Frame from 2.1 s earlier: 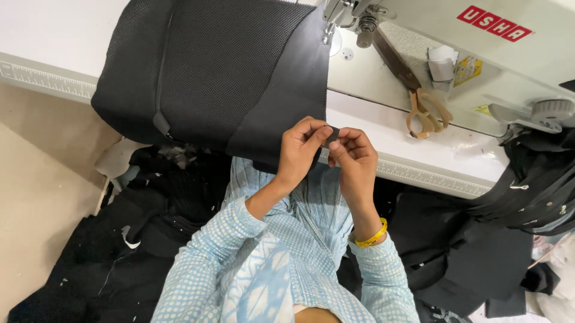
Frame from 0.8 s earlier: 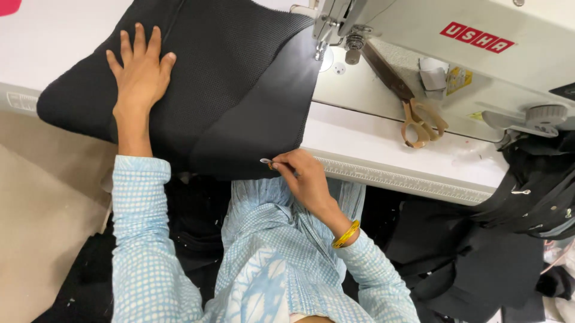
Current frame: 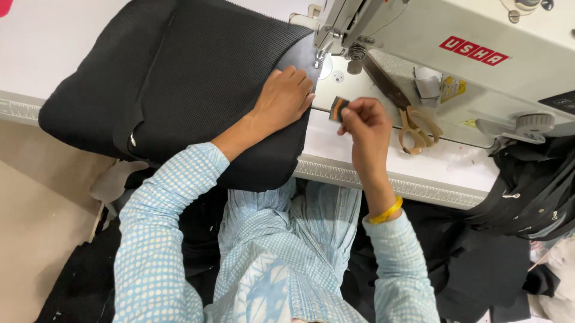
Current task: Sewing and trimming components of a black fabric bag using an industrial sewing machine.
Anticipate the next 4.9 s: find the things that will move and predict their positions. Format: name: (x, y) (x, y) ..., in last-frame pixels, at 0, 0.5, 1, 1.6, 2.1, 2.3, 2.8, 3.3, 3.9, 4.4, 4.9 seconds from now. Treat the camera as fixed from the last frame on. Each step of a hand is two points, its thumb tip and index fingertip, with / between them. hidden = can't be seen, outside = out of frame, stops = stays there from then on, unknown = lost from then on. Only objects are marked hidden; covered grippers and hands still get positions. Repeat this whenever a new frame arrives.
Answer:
black fabric bag panel: (184, 90) (190, 90) (186, 89) (186, 86) (192, 85) (191, 85) (203, 84) (206, 90) (200, 93) (197, 89) (190, 81)
small folded fabric label: (339, 109) (319, 82) (315, 74) (313, 72) hidden hidden hidden hidden hidden hidden hidden
left hand: (311, 96)/(307, 91) (306, 78)/(302, 77) (309, 88)/(305, 82) (309, 85)/(306, 81) (301, 102)/(309, 91) (299, 105)/(308, 92) (307, 87)/(316, 72) (263, 110)/(259, 84) (238, 135)/(229, 132) (238, 142)/(229, 130) (236, 114)/(227, 101)
right hand: (345, 113)/(355, 106) (326, 78)/(323, 77) (322, 71)/(322, 70) (330, 74)/(326, 59) (326, 96)/(314, 84) (328, 100)/(313, 83) (334, 84)/(317, 68) (319, 153)/(315, 139) (311, 168)/(303, 159) (314, 167)/(305, 162) (305, 143)/(300, 139)

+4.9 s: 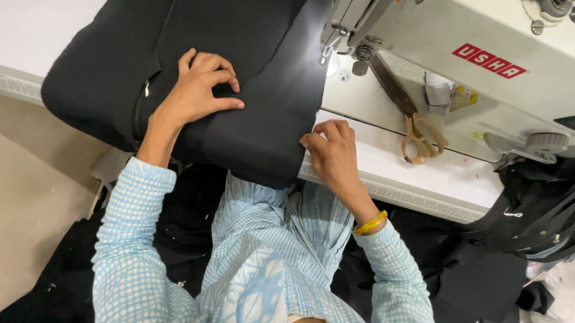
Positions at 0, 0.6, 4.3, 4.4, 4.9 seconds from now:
black fabric bag panel: (198, 72) (194, 63) (224, 76) (221, 74) (217, 73)
left hand: (241, 109)/(233, 96) (251, 73)/(245, 59) unknown
right hand: (309, 145)/(304, 140) (312, 109)/(309, 106) (337, 60)/(339, 56) (338, 59)/(340, 55) (336, 64)/(339, 55)

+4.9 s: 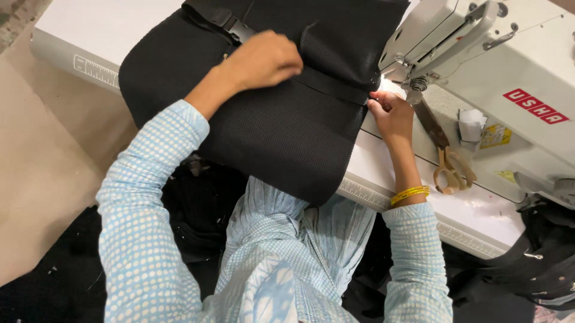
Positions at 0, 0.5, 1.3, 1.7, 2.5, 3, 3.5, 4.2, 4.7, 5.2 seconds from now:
black fabric bag panel: (261, 94) (259, 92) (272, 87) (269, 90) (260, 84) (244, 112) (245, 115) (244, 116) (249, 103) (245, 88)
left hand: (297, 63)/(296, 60) (312, 90)/(320, 78) (226, 46)/(242, 16) (226, 45)/(239, 26) (309, 17)/(292, 19) (242, 168)/(251, 166) (294, 222)/(300, 214) (299, 216)/(306, 213) (263, 145)/(266, 125) (268, 128)/(266, 110)
right hand: (369, 102)/(373, 95) (366, 106)/(372, 94) (371, 109)/(373, 98) (368, 110)/(371, 99) (385, 148)/(387, 137) (348, 226)/(344, 217) (315, 211)/(311, 210) (317, 218)/(319, 215) (306, 220)/(305, 220) (312, 206)/(311, 204)

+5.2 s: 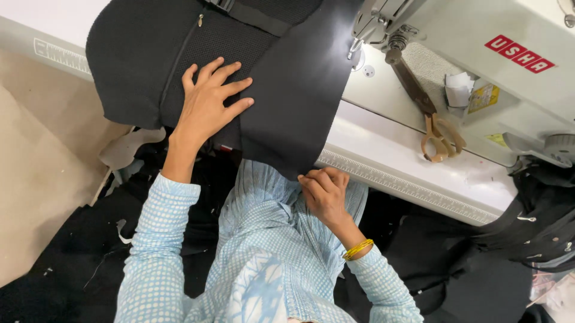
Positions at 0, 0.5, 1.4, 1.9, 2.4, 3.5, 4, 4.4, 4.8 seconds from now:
black fabric bag panel: (225, 63) (234, 46) (261, 11) outside hidden (185, 26) (183, 27) (238, 13) (235, 22)
brass-handled scissors: (429, 113) (429, 113) (429, 113) (429, 113) (423, 107) (338, 118) (340, 160) (301, 180) (290, 143)
left hand: (252, 104)/(249, 86) (261, 77)/(258, 58) (285, 20)/(282, 3) outside unknown
right hand: (302, 181)/(301, 179) (311, 162)/(316, 155) (330, 108)/(338, 92) (339, 80)/(350, 64) (403, 121)/(412, 104) (377, 123)/(336, 143) (357, 175)/(349, 187) (325, 202)/(321, 201) (314, 157)/(308, 167)

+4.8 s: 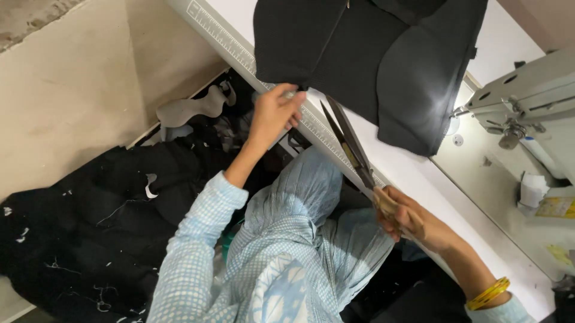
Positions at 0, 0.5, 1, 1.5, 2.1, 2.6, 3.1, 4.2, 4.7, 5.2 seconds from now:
black fabric bag panel: (373, 58) (359, 65) (347, 62) (339, 63) (331, 62) (332, 59) (320, 53) (329, 59) (308, 56) (316, 71)
brass-handled scissors: (369, 181) (352, 163) (324, 136) (318, 130) (342, 161) (341, 158) (322, 139) (378, 236) (417, 253) (407, 244)
left hand: (296, 90)/(303, 90) (284, 102)/(283, 116) (276, 114)/(280, 121) (267, 111)/(272, 113) (259, 103)/(260, 106) (258, 100)/(259, 102) (253, 103)/(256, 105) (377, 68)/(361, 44) (381, 160)/(389, 146) (384, 174)/(393, 169)
right hand: (409, 211)/(377, 210) (388, 178)/(372, 192) (356, 145)/(350, 165) (343, 144)/(342, 157) (379, 171)/(367, 186) (381, 170)/(359, 183) (352, 154)/(348, 166) (390, 282)/(394, 269) (434, 296)/(407, 281) (424, 278)/(392, 274)

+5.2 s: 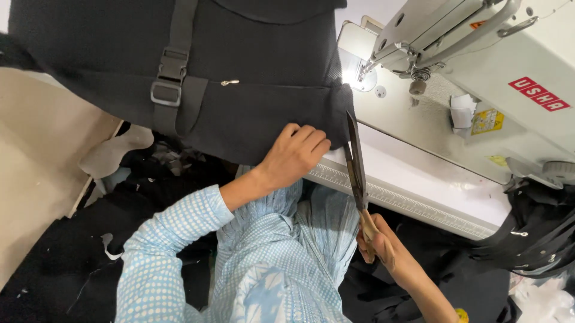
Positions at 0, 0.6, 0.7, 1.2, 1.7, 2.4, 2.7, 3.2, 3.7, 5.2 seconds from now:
black fabric bag panel: (207, 67) (215, 74) (216, 74) (215, 73) (215, 74) (215, 78) (216, 79) (217, 83) (221, 80) (235, 47)
brass-handled scissors: (362, 205) (357, 197) (357, 197) (355, 198) (358, 192) (356, 188) (359, 196) (357, 185) (357, 189) (458, 148)
left hand: (317, 149)/(323, 141) (320, 160)/(328, 150) (321, 160)/(328, 150) (321, 161)/(328, 152) (322, 163)/(329, 154) (321, 167)/(328, 158) (321, 166)/(328, 160) (320, 174)/(326, 168) (319, 175)/(326, 169) (324, 121)/(328, 103)
right hand: (382, 235)/(360, 236) (370, 228)/(355, 229) (370, 228)/(355, 229) (358, 225)/(355, 232) (372, 218)/(352, 222) (364, 210)/(356, 222) (382, 216)/(352, 225) (375, 204)/(354, 217) (362, 209)/(358, 224) (395, 158)/(408, 140)

